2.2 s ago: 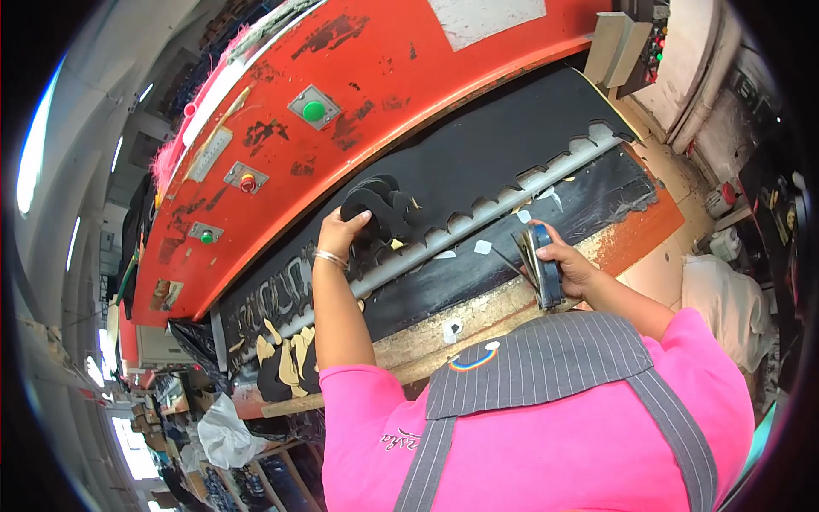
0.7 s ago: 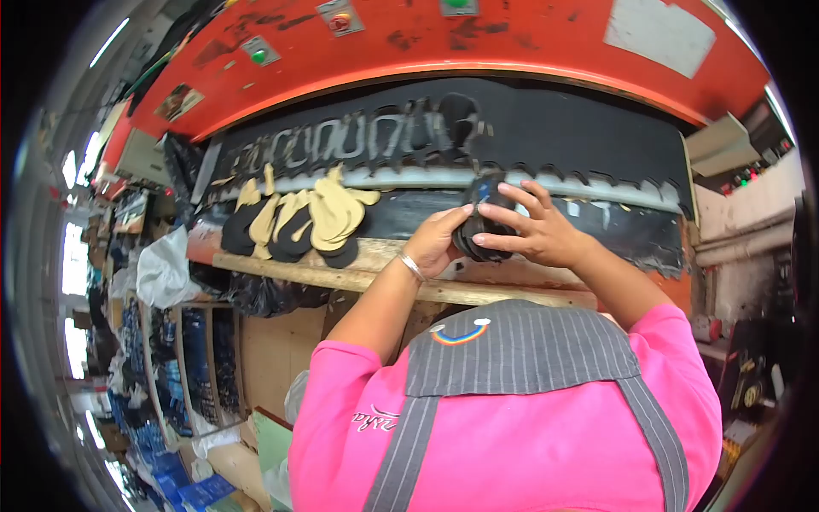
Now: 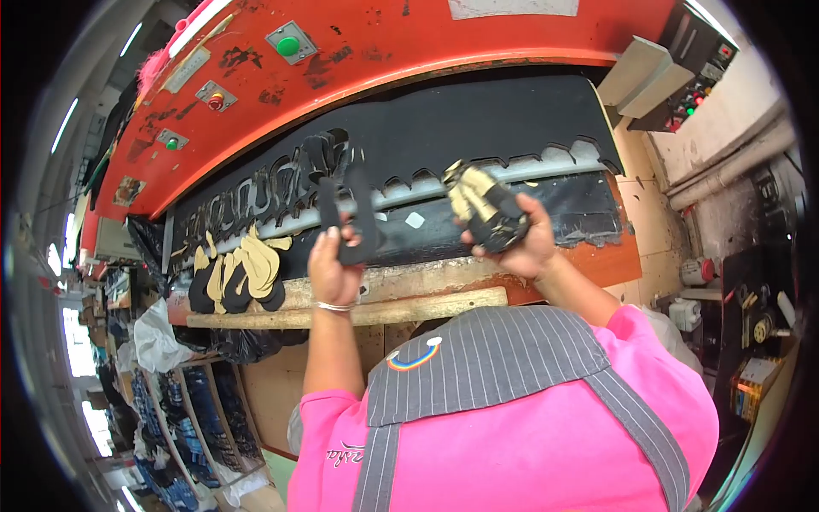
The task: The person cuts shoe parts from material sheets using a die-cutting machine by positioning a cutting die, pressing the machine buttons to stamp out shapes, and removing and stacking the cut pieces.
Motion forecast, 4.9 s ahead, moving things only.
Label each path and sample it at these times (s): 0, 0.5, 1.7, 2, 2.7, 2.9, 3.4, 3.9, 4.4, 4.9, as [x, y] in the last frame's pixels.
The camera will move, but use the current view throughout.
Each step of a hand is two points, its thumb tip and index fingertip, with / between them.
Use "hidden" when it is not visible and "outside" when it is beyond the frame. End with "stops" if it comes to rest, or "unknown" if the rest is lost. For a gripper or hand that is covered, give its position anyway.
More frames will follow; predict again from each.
steel cutting die with blue band: [486, 209] [397, 130] [359, 144] [359, 156] hidden hidden hidden [353, 221] [369, 243] [457, 355]
stack of black U-shaped cut pieces: [348, 215] [284, 260] stops
left hand: [332, 229]/[344, 217] [340, 193]/[333, 177] [363, 190]/[344, 160] [364, 191]/[343, 161] [128, 233]/[127, 248] [136, 228]/[129, 244] [358, 312]/[355, 305] [370, 344]/[368, 341] [346, 223]/[346, 197] [355, 229]/[348, 205]
right hand: [521, 191]/[473, 188] [397, 168]/[410, 105] [367, 182]/[367, 135] [365, 186]/[372, 133] [231, 175]/[236, 165] [241, 194]/[244, 175] [396, 334]/[387, 306] [394, 370]/[395, 347] [352, 252]/[364, 203] [456, 367]/[466, 310]

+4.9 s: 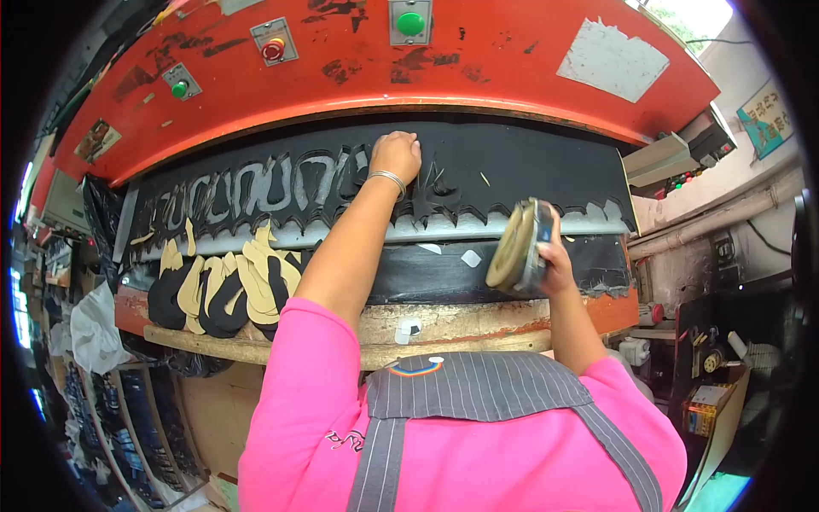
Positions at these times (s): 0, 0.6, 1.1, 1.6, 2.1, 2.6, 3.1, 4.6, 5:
steel cutting die with blue band: [537, 243] [510, 202] [513, 201] [459, 205] [448, 243] [504, 157] [491, 159] hidden hidden
stack of black U-shaped cut pieces: hidden [413, 178] [414, 172] [370, 187] [364, 219] [338, 116] stops
left hand: [420, 147]/[412, 131] [438, 165]/[413, 150] [448, 172]/[448, 169] [399, 184]/[398, 186] [356, 253]/[360, 242] [341, 223]/[317, 192] [467, 206]/[462, 185] [188, 115]/[160, 131] [395, 80]/[394, 81]
right hand: [544, 248]/[540, 203] [534, 173]/[505, 161] [527, 176]/[501, 165] [463, 182]/[457, 161] [467, 204]/[431, 203] [508, 172]/[475, 167] [498, 203]/[497, 141] [411, 88]/[428, 88] [486, 60]/[486, 59]

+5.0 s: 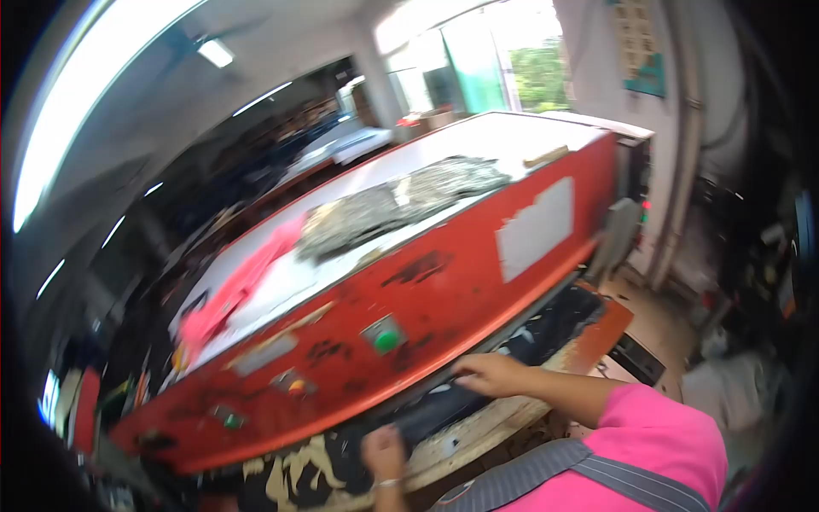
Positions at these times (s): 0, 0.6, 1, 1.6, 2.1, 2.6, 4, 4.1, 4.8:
steel cutting die with blue band: hidden hidden [445, 338] [439, 331] [472, 332] [469, 333] [466, 339] [461, 342] [523, 356]
stack of tan-backed U-shaped cut pieces: hidden hidden hidden hidden [443, 335] [440, 335] [400, 452] [413, 448] [413, 448]
thin bunch of black U-shaped cut pieces: hidden hidden hidden hidden hidden hidden [461, 347] [456, 350] [518, 373]
left hand: [392, 430]/[391, 429] [487, 444]/[482, 446] [432, 377]/[437, 376] [409, 334]/[398, 341] [430, 321]/[406, 335] [435, 332]/[433, 323] [389, 448]/[370, 436] [420, 409]/[401, 395] [482, 351]/[474, 348]
right hand: [460, 383]/[457, 374] [515, 445]/[513, 424] [464, 357]/[463, 333] [432, 339]/[431, 317] [468, 352]/[478, 319] [465, 355]/[472, 322] [464, 355]/[472, 321] [459, 358]/[465, 323] [537, 368]/[522, 365]

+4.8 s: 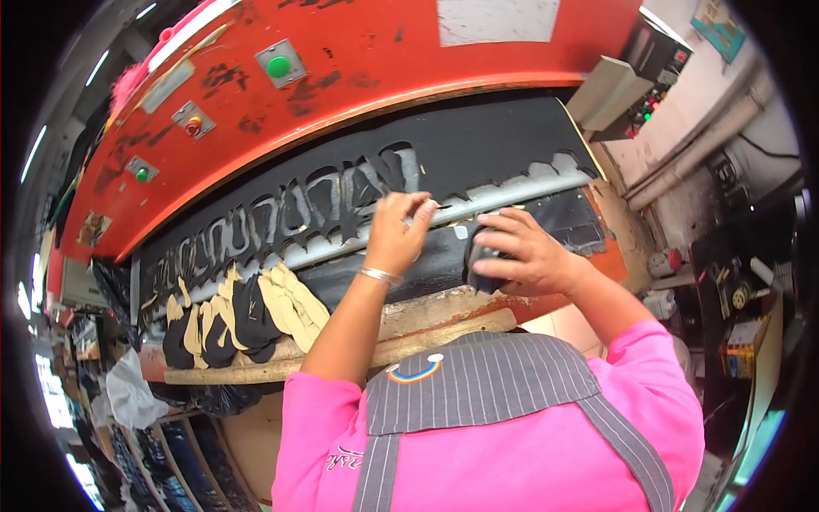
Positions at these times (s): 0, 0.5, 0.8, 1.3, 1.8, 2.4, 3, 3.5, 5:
steel cutting die with blue band: [489, 256] [458, 242] [457, 258] [494, 228] [440, 139] [435, 140] [432, 143] hidden [463, 198]
thin bunch of black U-shaped cut pieces: [473, 259] [439, 253] [407, 256] [322, 292] stops
left hand: [435, 208]/[426, 197] [449, 251]/[450, 235] [399, 262]/[404, 254] [321, 215]/[313, 202] [403, 139]/[403, 131] [402, 147]/[402, 135] [417, 181]/[414, 165] [183, 214]/[172, 210] [444, 363]/[428, 367]
right hand: [500, 276]/[480, 268] [461, 261]/[472, 211] [474, 240]/[441, 242] [524, 227]/[483, 218] [444, 171]/[456, 122] [453, 180]/[447, 135] [454, 179]/[442, 138] [369, 191]/[371, 133] [479, 385]/[475, 362]

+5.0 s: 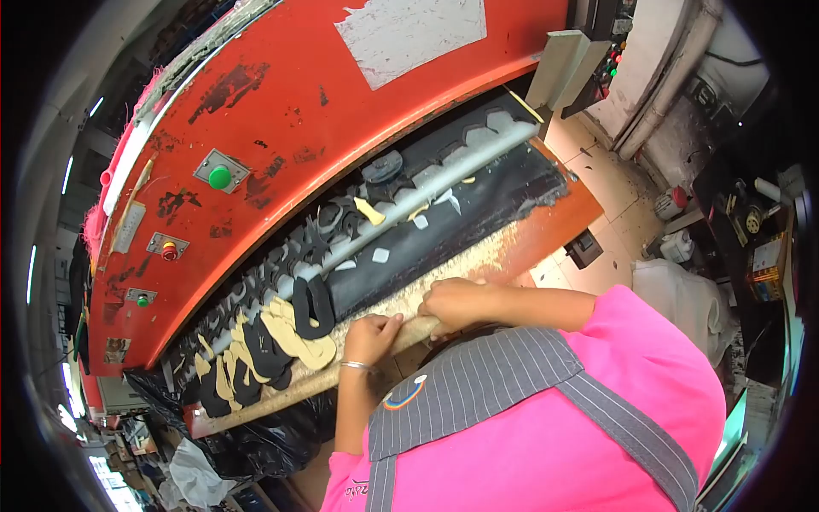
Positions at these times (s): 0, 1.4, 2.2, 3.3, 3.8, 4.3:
steel cutting die with blue band: [383, 169] [559, 271] [509, 239] [449, 165] [438, 181] [436, 178]
stack of black U-shaped cut pieces: hidden [421, 201] [450, 236] [330, 361] stops
left hand: [399, 319]/[390, 327] [392, 184]/[370, 205] [460, 248]/[451, 240] [383, 290]/[358, 270] [446, 233]/[435, 211] [444, 231]/[432, 207]
right hand: [437, 335]/[430, 314] [569, 258]/[551, 228] [517, 214]/[504, 193] [451, 196]/[416, 187] [471, 221]/[444, 167] [461, 214]/[437, 163]

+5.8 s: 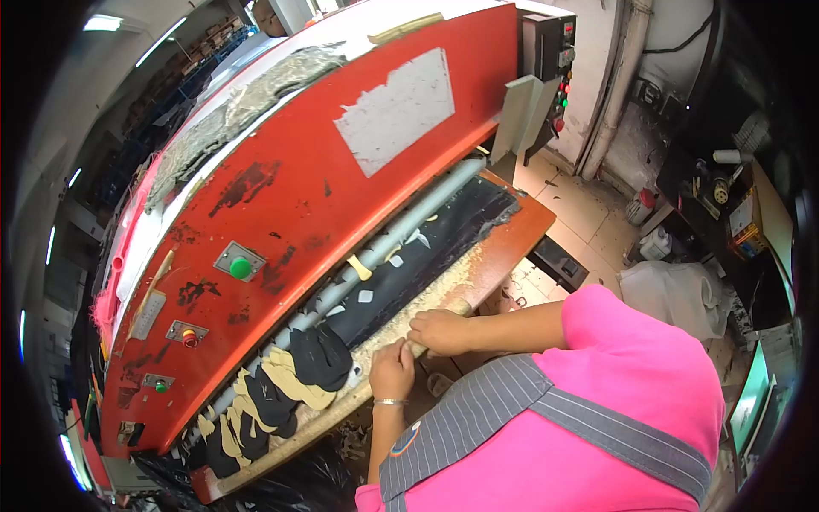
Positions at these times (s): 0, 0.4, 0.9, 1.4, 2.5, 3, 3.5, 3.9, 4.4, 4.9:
steel cutting die with blue band: hidden [404, 216] [419, 244] [421, 246] [579, 294] [552, 316] [537, 303] [457, 223] [471, 229] [502, 301]
stack of black U-shaped cut pieces: hidden hidden hidden hidden [415, 256] [399, 263] [403, 258] [401, 270] [375, 283] [487, 301]
left hand: [407, 347]/[403, 341] [417, 353]/[414, 362] [392, 250]/[389, 243] [388, 247]/[385, 234] [398, 249]/[375, 253] [415, 255]/[369, 257] [416, 252]/[377, 242] [412, 250]/[398, 241] [379, 296]/[372, 297] [508, 301]/[489, 304]
right hand: [429, 356]/[416, 338] [444, 362]/[435, 354] [421, 253]/[416, 217] [426, 260]/[416, 231] [581, 293]/[573, 255] [556, 319]/[541, 276] [545, 311]/[529, 262] [462, 216]/[467, 190] [480, 228]/[476, 196] [516, 327]/[493, 264]

